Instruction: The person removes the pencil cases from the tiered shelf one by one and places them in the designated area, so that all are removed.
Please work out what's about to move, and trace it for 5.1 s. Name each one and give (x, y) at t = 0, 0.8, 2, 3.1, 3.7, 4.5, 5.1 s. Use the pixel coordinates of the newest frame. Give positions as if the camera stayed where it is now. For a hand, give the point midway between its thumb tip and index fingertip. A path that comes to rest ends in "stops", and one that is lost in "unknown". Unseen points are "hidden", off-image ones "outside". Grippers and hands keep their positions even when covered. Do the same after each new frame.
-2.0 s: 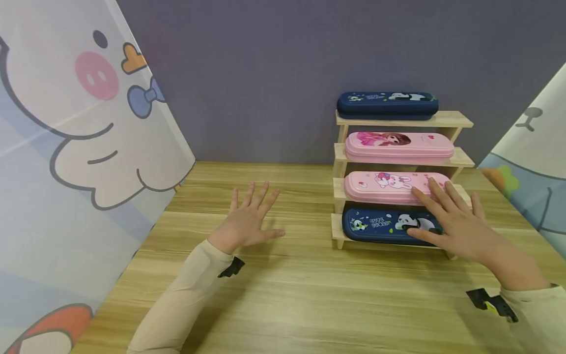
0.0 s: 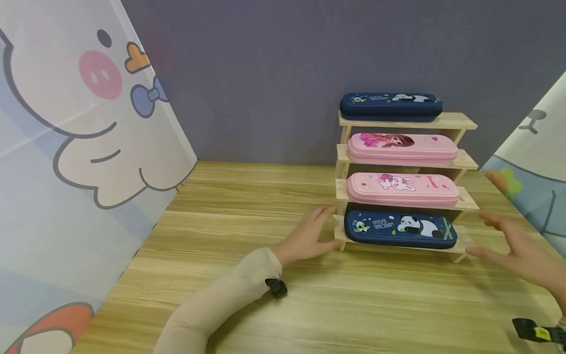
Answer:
navy panda pencil case: (401, 228) (401, 228) (400, 228) (388, 232) (366, 228) (332, 214) (310, 195)
left hand: (343, 225) (357, 225) (368, 234) (355, 241) (327, 239) (290, 232) (269, 220)
right hand: (485, 232) (473, 244) stops

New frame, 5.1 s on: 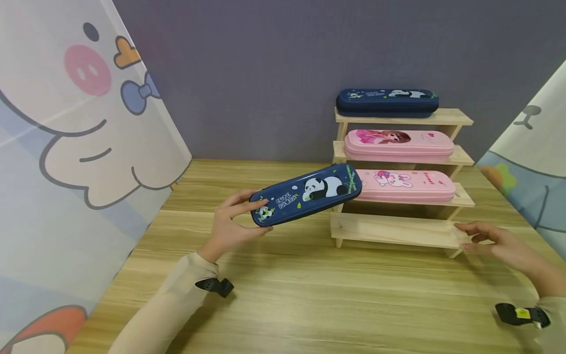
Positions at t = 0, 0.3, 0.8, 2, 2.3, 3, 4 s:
navy panda pencil case: (306, 194) (293, 187) (271, 177) (218, 167) (210, 166) (199, 168) (196, 185)
left hand: (265, 219) (255, 213) (235, 204) (189, 195) (182, 193) (175, 192) (177, 200)

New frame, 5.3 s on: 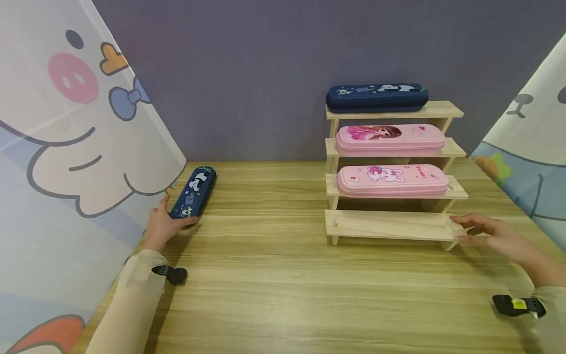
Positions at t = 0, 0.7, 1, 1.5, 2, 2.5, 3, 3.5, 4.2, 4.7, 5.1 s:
left hand: (175, 207) (178, 192) (189, 186) (219, 177) (249, 176) (275, 177) (296, 179) (319, 181) (344, 179) (355, 180) (368, 186)

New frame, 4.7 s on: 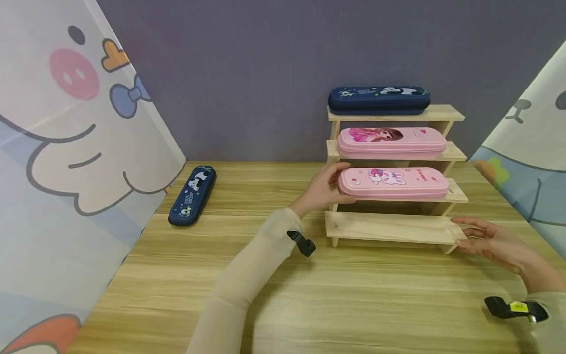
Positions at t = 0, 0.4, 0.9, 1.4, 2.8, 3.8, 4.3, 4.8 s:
pink bunny pencil case: (393, 182) (394, 182) (394, 184) (389, 191) (348, 199) (308, 199) (285, 195) (262, 187)
left hand: (356, 182) (369, 188) (370, 190) (363, 198) (318, 215) (280, 218) (258, 216) (241, 210)

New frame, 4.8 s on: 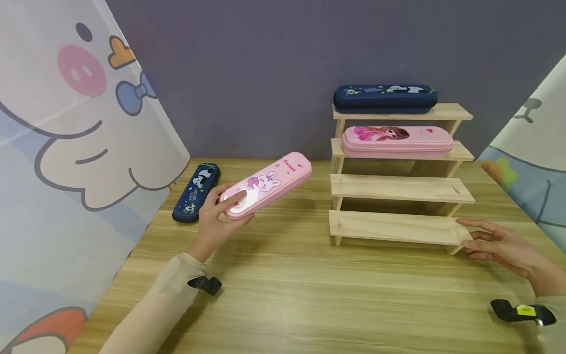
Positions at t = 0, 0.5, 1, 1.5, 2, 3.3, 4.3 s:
pink bunny pencil case: (266, 185) (244, 177) (229, 174) (220, 180) (218, 190) (225, 196) (224, 196)
left hand: (245, 208) (226, 197) (214, 192) (205, 193) (203, 200) (216, 205) (222, 178)

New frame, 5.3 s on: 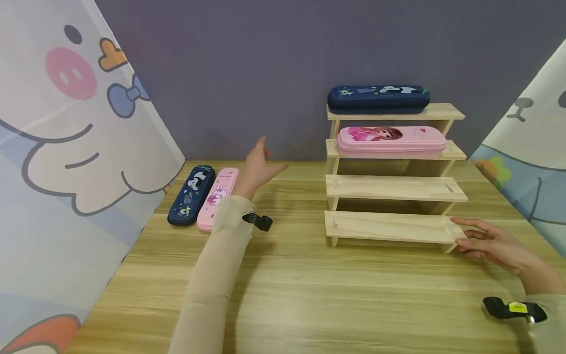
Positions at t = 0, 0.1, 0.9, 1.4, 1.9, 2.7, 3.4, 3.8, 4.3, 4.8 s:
pink pencil case with girl picture: (392, 140) (392, 140) (392, 140) (392, 140) (392, 140) (392, 141) (383, 152) (370, 163) (357, 175) (349, 186)
left hand: (275, 147) (281, 146) (319, 135) (337, 135) (353, 134) (367, 137) (358, 160) (344, 175) (328, 188) (319, 201)

